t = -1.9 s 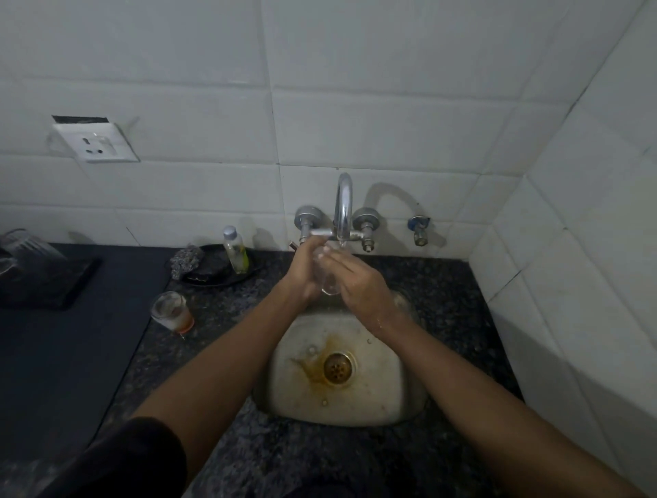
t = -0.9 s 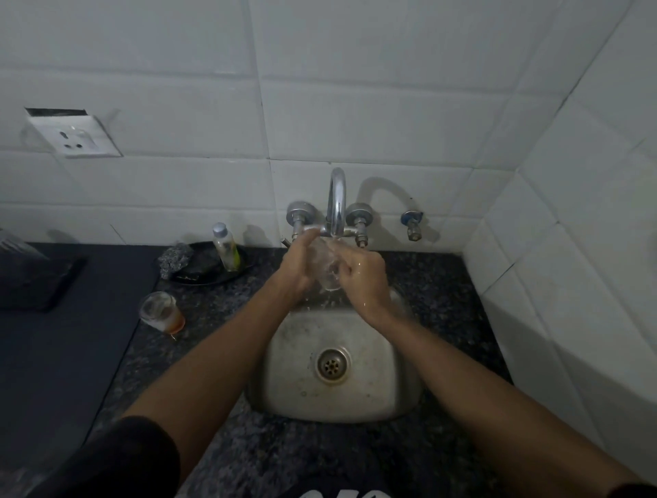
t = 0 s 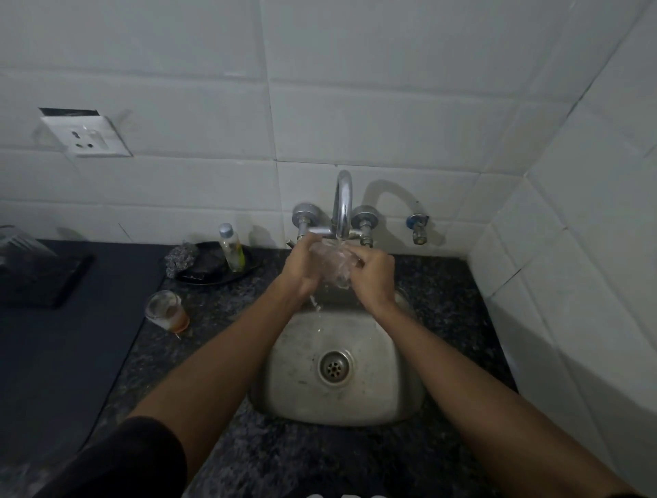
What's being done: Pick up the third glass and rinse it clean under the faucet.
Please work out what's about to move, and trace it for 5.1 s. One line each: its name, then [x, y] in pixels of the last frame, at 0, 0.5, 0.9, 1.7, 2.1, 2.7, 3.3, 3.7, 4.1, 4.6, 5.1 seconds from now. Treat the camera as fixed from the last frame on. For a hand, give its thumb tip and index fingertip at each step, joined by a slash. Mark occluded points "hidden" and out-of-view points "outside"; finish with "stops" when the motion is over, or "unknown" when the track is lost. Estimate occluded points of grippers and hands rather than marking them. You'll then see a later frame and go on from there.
clear drinking glass: [335, 263] [336, 271] [338, 274] [336, 279] [350, 275] [360, 279] [354, 278] [355, 272] [352, 270] stops
left hand: [327, 236]/[336, 244] [338, 240]/[347, 250] [341, 243]/[347, 252] [330, 246]/[332, 245] [341, 268]/[351, 250] [343, 278]/[352, 248] [337, 280]/[347, 248] [342, 279]/[348, 248] stops
right hand: [346, 252]/[343, 240] [334, 269]/[330, 249] [338, 267]/[339, 249] [336, 308]/[332, 270] [342, 299]/[354, 283] [349, 276]/[350, 281] [342, 272]/[347, 268] [342, 276]/[350, 267] [342, 284]/[353, 254] [338, 282]/[352, 247] [337, 275]/[351, 247]

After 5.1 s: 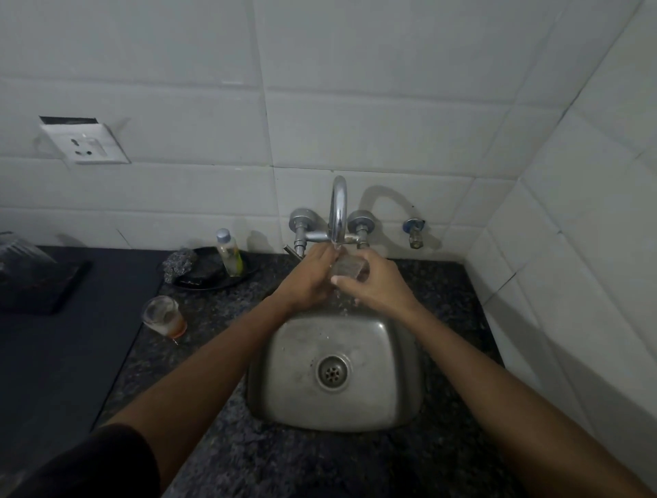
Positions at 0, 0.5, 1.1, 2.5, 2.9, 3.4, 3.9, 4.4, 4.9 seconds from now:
clear drinking glass: [348, 270] [343, 274] [329, 289] [328, 282] [329, 280] [332, 272] [328, 286] [334, 280] [335, 278]
left hand: [339, 280]/[344, 254] [337, 279]/[343, 255] [334, 273]/[346, 276] [326, 266]/[345, 269] [329, 265]/[344, 268] [331, 270]/[346, 269] [332, 268]/[342, 274] [326, 267]/[344, 273] [331, 264]/[347, 270]
right hand: [334, 280]/[348, 252] [336, 290]/[340, 251] [352, 297]/[324, 277] [351, 287]/[352, 289] [353, 291]/[349, 290] [330, 294]/[333, 283] [348, 292]/[343, 292] [336, 294]/[334, 287] [331, 296]/[327, 289]

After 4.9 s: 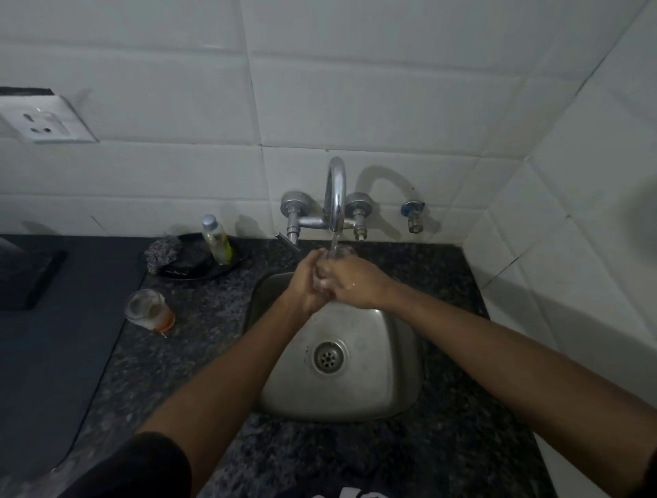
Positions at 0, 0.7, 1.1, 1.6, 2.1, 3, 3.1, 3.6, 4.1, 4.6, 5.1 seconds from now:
clear drinking glass: [332, 267] [324, 263] [325, 265] [328, 281] [325, 284] [330, 276] [329, 275] [334, 270] [334, 277] [346, 265] [348, 264]
left hand: [327, 251]/[344, 257] [321, 246]/[330, 250] [303, 247]/[329, 252] [325, 260]/[324, 257] [304, 249]/[296, 245] [292, 238]/[289, 241] [293, 238]/[289, 242] [295, 243]/[292, 242] [295, 278]/[287, 255] [296, 274]/[286, 250] [298, 271]/[284, 242]
right hand: [328, 286]/[323, 278] [325, 252]/[333, 266] [317, 261]/[341, 245] [317, 293]/[333, 274] [313, 303]/[326, 267] [310, 299]/[324, 267] [310, 299]/[324, 267] [312, 289]/[330, 256] [312, 291]/[333, 260] [318, 275]/[345, 251] [322, 272]/[350, 250]

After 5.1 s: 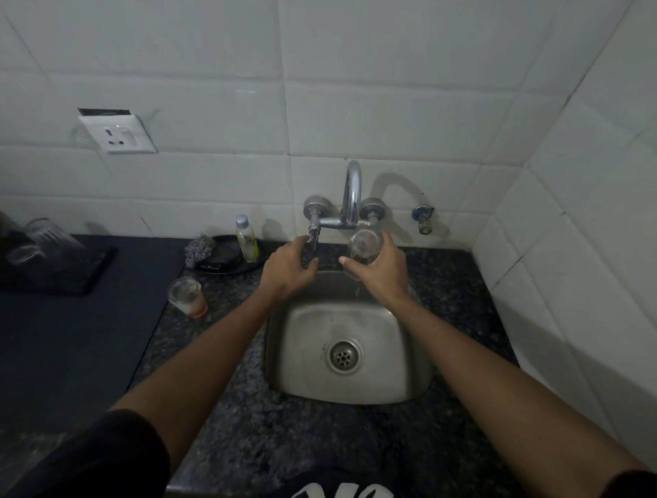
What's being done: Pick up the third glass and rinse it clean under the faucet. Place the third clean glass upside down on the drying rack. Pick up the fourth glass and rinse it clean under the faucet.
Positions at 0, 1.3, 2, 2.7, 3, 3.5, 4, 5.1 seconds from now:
clear drinking glass: [362, 251] [353, 268] [111, 249] [75, 241] [78, 243] [76, 239] [79, 246] [79, 246]
clear drinking glass: [188, 298] [188, 298] [188, 298] [188, 298] [188, 298] [188, 298] [188, 298] [265, 278]
left hand: [318, 258]/[307, 235] [316, 268]/[306, 244] [88, 309]/[68, 296] [67, 310]/[40, 306] [68, 309]/[39, 305] [67, 307]/[38, 302] [70, 314]/[55, 310] [215, 306]/[208, 285]
right hand: [340, 257]/[364, 240] [331, 279]/[354, 256] [83, 267]/[112, 237] [58, 257]/[76, 233] [62, 257]/[80, 235] [62, 255]/[80, 232] [86, 254]/[99, 235] [245, 290]/[264, 263]

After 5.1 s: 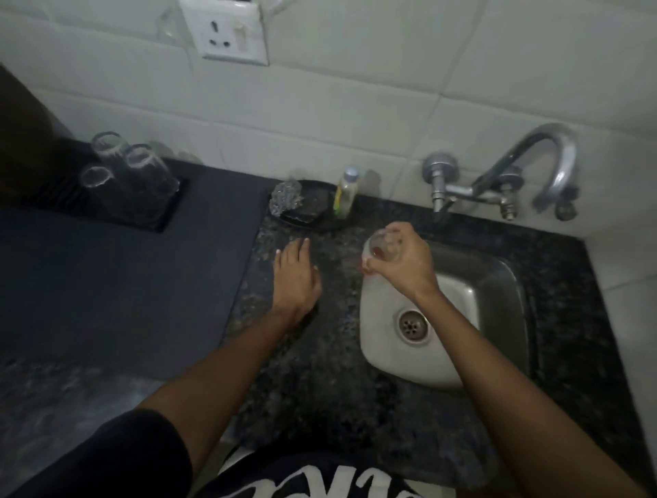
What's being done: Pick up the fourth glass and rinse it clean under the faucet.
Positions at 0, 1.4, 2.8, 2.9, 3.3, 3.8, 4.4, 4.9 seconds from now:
clear drinking glass: [381, 249] [502, 237] [486, 227] [482, 223] [486, 224] stops
chrome faucet lever handle: [439, 211] [443, 200] [471, 203] stops
left hand: [313, 268]/[303, 242] [447, 198]/[440, 209] [490, 209]/[506, 219] [489, 208]/[505, 216] [490, 212]/[513, 221] [494, 211]/[510, 219] [498, 207]/[514, 218] [497, 210]/[521, 221]
right hand: [366, 263]/[386, 233] [496, 244]/[514, 214] [497, 249]/[489, 237] [509, 243]/[499, 223] [500, 245]/[497, 242] [490, 246]/[486, 238] [496, 248]/[486, 236] [493, 240]/[482, 233]

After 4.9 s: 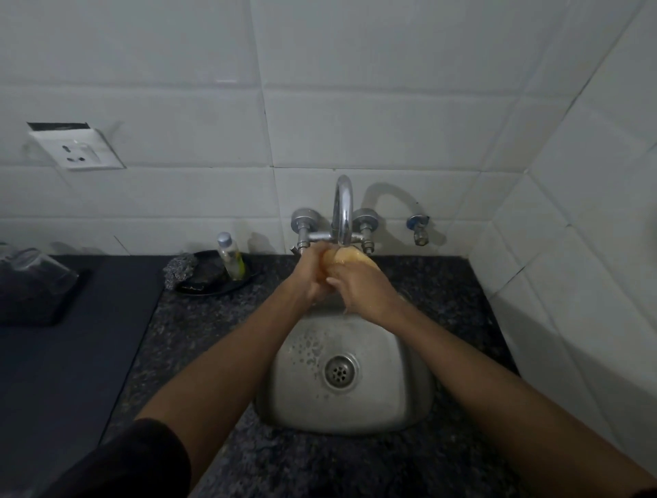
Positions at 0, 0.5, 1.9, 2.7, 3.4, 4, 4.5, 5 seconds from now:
clear drinking glass: [335, 264] [333, 261] [332, 270] [334, 269] [337, 272] [340, 276] [340, 266] [337, 274]
left hand: [334, 249]/[349, 256] [330, 247]/[345, 253] [332, 246]/[318, 239] [334, 242]/[344, 246] [337, 248]/[343, 258] [342, 248]/[354, 262] [333, 242]/[350, 251] [341, 250]/[346, 257]
right hand: [329, 276]/[325, 271] [326, 277]/[322, 276] [357, 276]/[352, 272] [353, 263]/[344, 245] [342, 267]/[339, 253] [337, 274]/[334, 262] [356, 257]/[352, 243] [338, 270]/[336, 258]

